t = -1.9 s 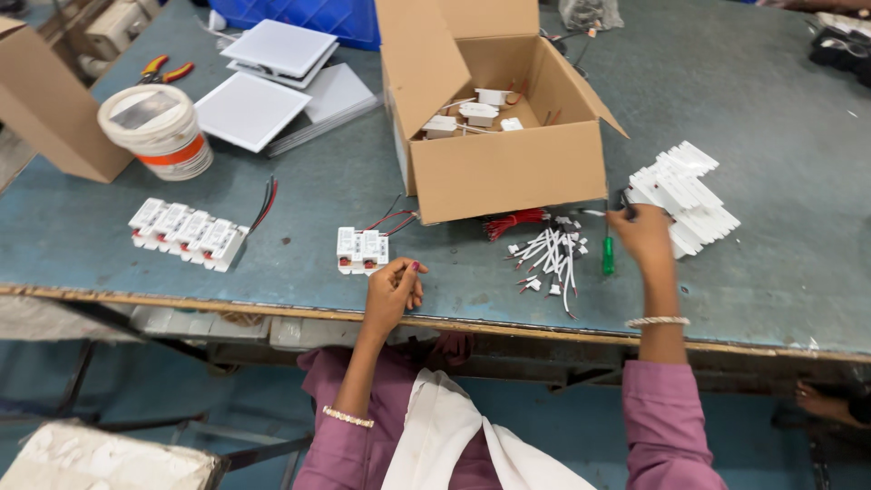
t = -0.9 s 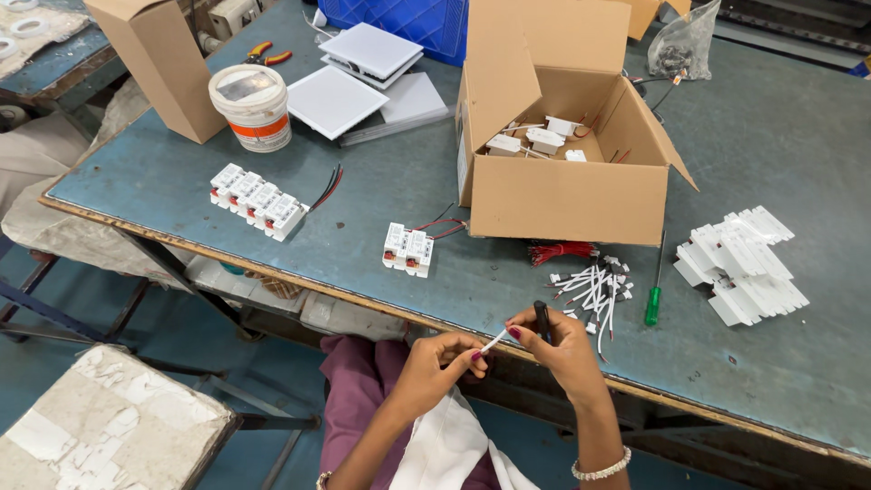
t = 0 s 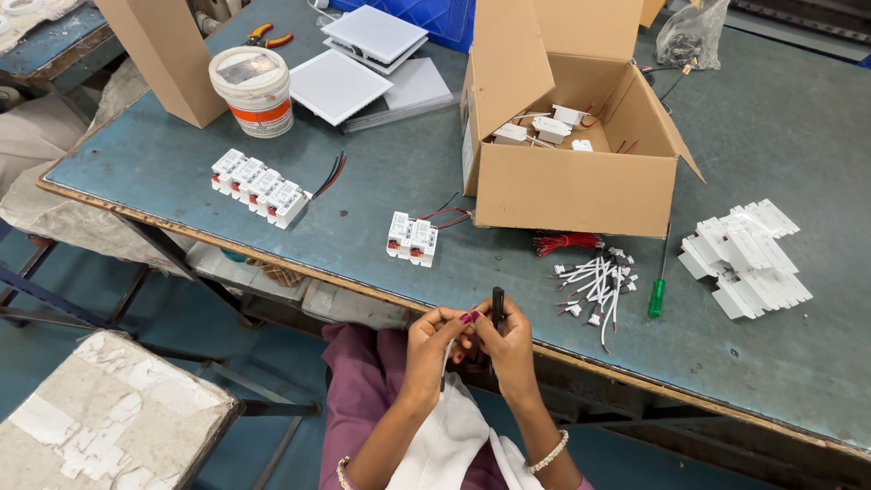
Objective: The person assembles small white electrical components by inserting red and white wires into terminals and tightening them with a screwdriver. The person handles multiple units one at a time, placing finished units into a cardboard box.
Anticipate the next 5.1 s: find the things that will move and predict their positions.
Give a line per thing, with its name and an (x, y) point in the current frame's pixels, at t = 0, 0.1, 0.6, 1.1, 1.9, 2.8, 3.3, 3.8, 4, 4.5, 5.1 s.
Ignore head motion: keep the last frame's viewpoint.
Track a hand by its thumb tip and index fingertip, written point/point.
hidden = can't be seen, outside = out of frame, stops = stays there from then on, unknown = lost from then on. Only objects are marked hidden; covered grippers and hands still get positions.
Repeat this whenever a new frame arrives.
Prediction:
black pen-like tool: (497, 316) (497, 316) (504, 318) (493, 304) (492, 319) (480, 324) (437, 231) (471, 263) (491, 284) (530, 295) (529, 281)
white LED driver with red and black leads: (423, 241) (423, 241) (423, 241) (423, 241) (423, 241) (423, 241) (426, 235) (459, 269) (478, 288) stops
short white connector cable: (448, 354) (444, 355) (430, 343) (443, 320) (445, 337) (441, 320) (405, 265) (405, 264) (436, 314) stops
left hand: (462, 318)/(468, 321) (461, 317)/(469, 320) (450, 301)/(453, 303) (451, 320)/(453, 318) (456, 332)/(454, 328) (445, 311)/(451, 311) (417, 259)/(414, 258) (421, 265)/(421, 266) (450, 291)/(452, 292) (458, 302)/(459, 305) (460, 307)/(458, 307)
right hand: (476, 315)/(476, 317) (475, 315)/(476, 316) (489, 308)/(487, 306) (473, 306)/(470, 311) (465, 325)/(466, 316) (464, 310)/(461, 312) (425, 255)/(431, 211) (456, 286)/(453, 244) (476, 309)/(474, 265) (559, 246)/(550, 281) (542, 248)/(532, 278)

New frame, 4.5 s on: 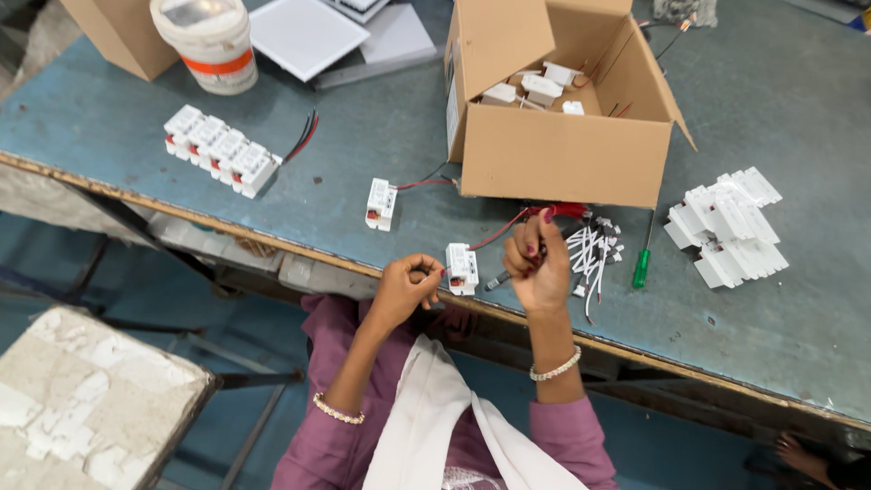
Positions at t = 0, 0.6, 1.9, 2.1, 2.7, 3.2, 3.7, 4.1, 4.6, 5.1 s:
black pen-like tool: (517, 268) (517, 253) (491, 255) (492, 254) (497, 253) (495, 257) (504, 255) (501, 254) (510, 250) (540, 303)
white LED driver with red and black leads: (461, 268) (461, 268) (461, 268) (461, 268) (461, 268) (461, 268) (461, 268) (461, 268) (461, 268) (517, 259)
short white connector cable: (422, 279) (425, 285) (428, 281) (427, 281) (431, 280) hidden hidden hidden (431, 284) (460, 318)
left hand: (440, 273)/(441, 275) (443, 279)/(441, 278) (448, 277)/(439, 271) (445, 278)/(441, 275) (446, 282)/(441, 276) (450, 281)/(436, 288) (456, 277)/(438, 289) (456, 277)/(438, 290) (452, 273)/(447, 284) (476, 279)/(483, 290)
right hand: (550, 217)/(539, 253) (532, 219)/(520, 250) (485, 229)/(490, 264) (484, 228)/(490, 263) (490, 225)/(496, 259) (487, 230)/(493, 263) (493, 229)/(496, 261) (491, 230)/(496, 262) (490, 238)/(497, 264) (538, 251)/(528, 268)

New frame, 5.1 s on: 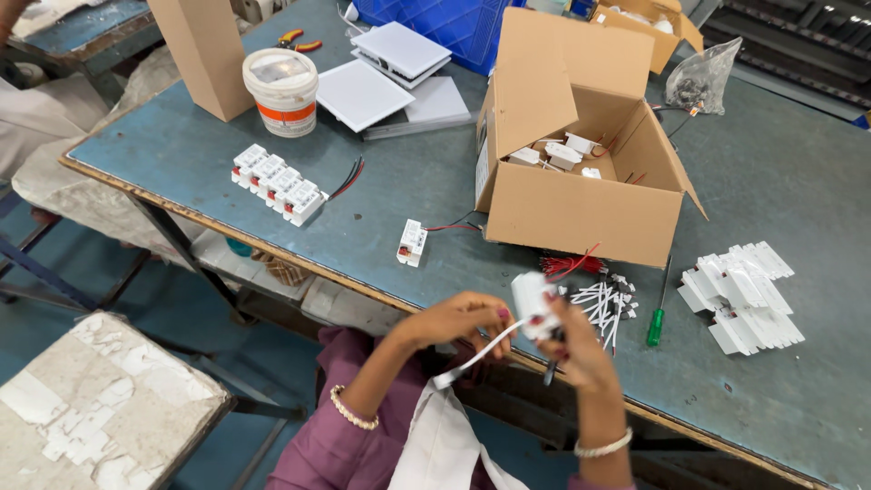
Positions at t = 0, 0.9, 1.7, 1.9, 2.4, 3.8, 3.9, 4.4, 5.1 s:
black pen-like tool: (555, 347) (679, 293) (629, 285) (686, 269) (594, 318) (544, 353) (537, 354) (546, 345) (543, 344)
white LED driver with red and black leads: (535, 304) (607, 170) stops
white LED driver with red and black leads: (411, 241) (417, 232) (501, 287) (505, 287) (495, 285) stops
short white connector cable: hidden hidden (601, 287) (644, 264) (553, 323) (524, 346) (523, 344) (513, 341) (505, 346)
left hand: (498, 317)/(504, 328) (433, 240)/(401, 212) (516, 296)/(501, 265) (521, 289)/(514, 262) (551, 324)/(554, 314) (516, 343)/(523, 340) (514, 341)/(522, 340) (501, 345)/(508, 339) (502, 352)/(505, 350)
right hand: (555, 297)/(545, 313) (664, 266)/(650, 270) (612, 276)/(620, 273) (661, 259)/(661, 252) (563, 317)/(563, 312) (543, 339)/(534, 342) (540, 337)/(530, 340) (529, 337)/(517, 333) (518, 338)/(524, 338)

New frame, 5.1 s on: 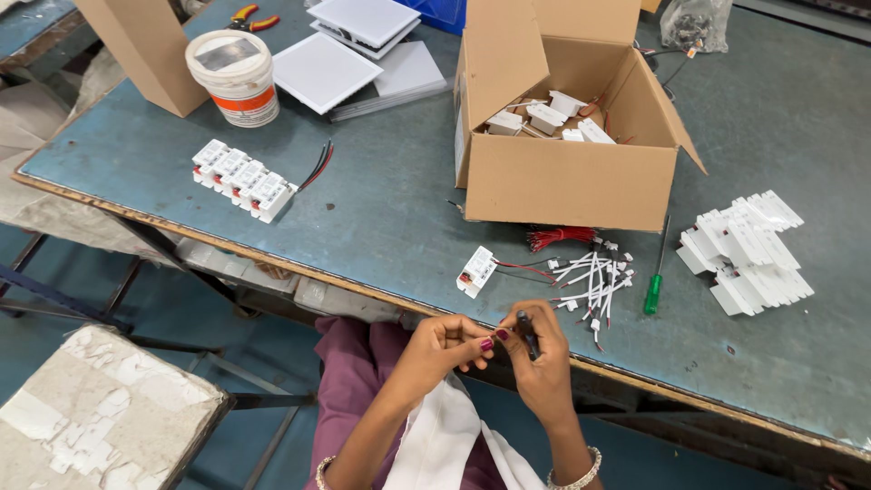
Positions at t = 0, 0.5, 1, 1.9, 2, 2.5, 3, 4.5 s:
black pen-like tool: (527, 333) (523, 322) (510, 327) (509, 266) (490, 269) (498, 279) stops
short white connector cable: (487, 338) (455, 366) (432, 340) (418, 293) (421, 278) (435, 293) stops
left hand: (485, 343)/(490, 340) (478, 331)/(479, 328) (448, 307)/(457, 305) (446, 282)/(448, 281) (447, 272)/(450, 269) (454, 292)/(458, 286) stops
right hand: (499, 329)/(507, 328) (496, 328)/(498, 325) (503, 307)/(491, 303) (483, 279)/(501, 255) (471, 285)/(494, 246) (482, 302)/(485, 254) stops

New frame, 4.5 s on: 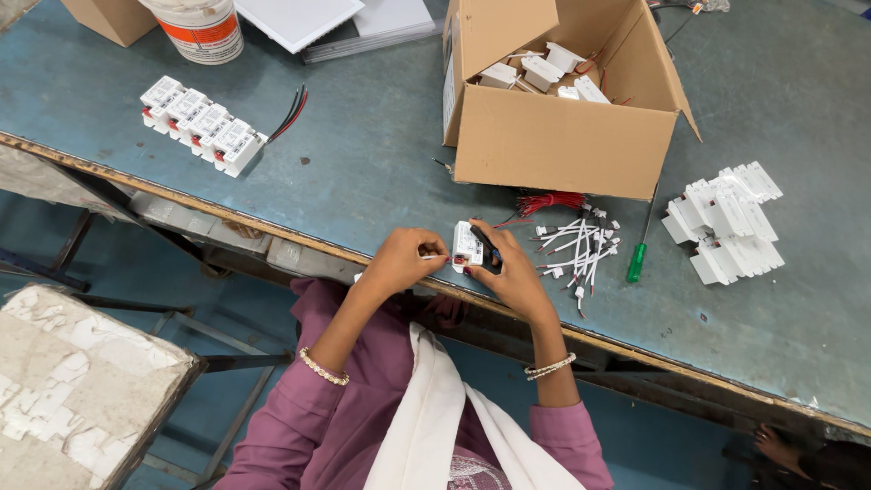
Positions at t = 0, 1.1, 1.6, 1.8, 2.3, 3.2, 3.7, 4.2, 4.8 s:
black pen-like tool: (486, 249) (517, 258) (500, 253) (497, 255) (501, 253) (480, 259) (483, 255) stops
short white connector cable: (423, 259) (392, 289) (390, 285) (391, 287) (391, 286) (390, 288) (392, 286) (393, 287) (403, 297)
left hand: (442, 260)/(444, 254) (442, 279)/(436, 277) (443, 279)/(435, 277) (443, 279)/(435, 277) (444, 278)/(435, 276) (444, 272)/(426, 279) (442, 265)/(428, 268) (442, 268)/(429, 275) (450, 262)/(437, 281)
right hand: (466, 273)/(473, 222) (528, 226)/(520, 260) (498, 231)/(498, 268) (492, 232)/(494, 267) (503, 229)/(501, 265) (470, 236)/(477, 269) (472, 233)/(478, 266) stops

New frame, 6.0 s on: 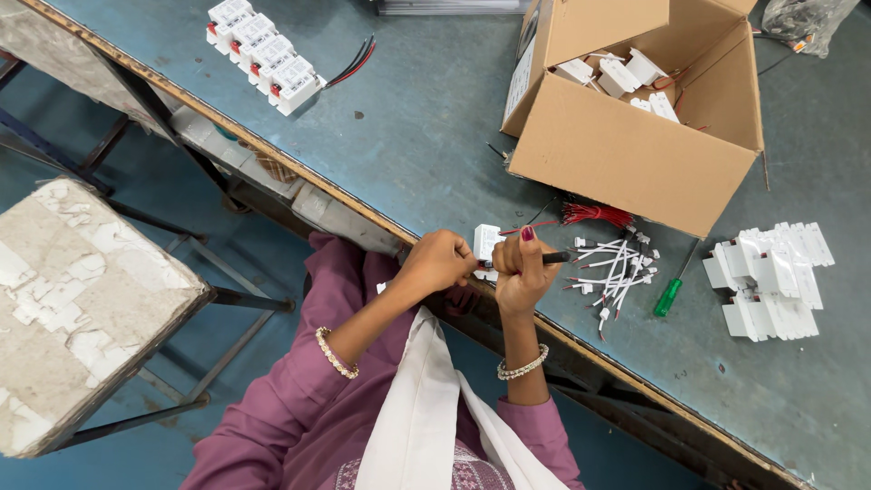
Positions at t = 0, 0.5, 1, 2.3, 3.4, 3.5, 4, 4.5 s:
black pen-like tool: (528, 260) (529, 263) (538, 276) (513, 266) (506, 270) (500, 270) (566, 267) (530, 248)
right hand: (530, 233)/(528, 269) (532, 237)/(528, 272) (522, 245)/(526, 267) (499, 260)/(506, 263) (480, 272)/(487, 269) (480, 269)/(487, 267) (595, 240)/(575, 270) (542, 215)/(532, 259)

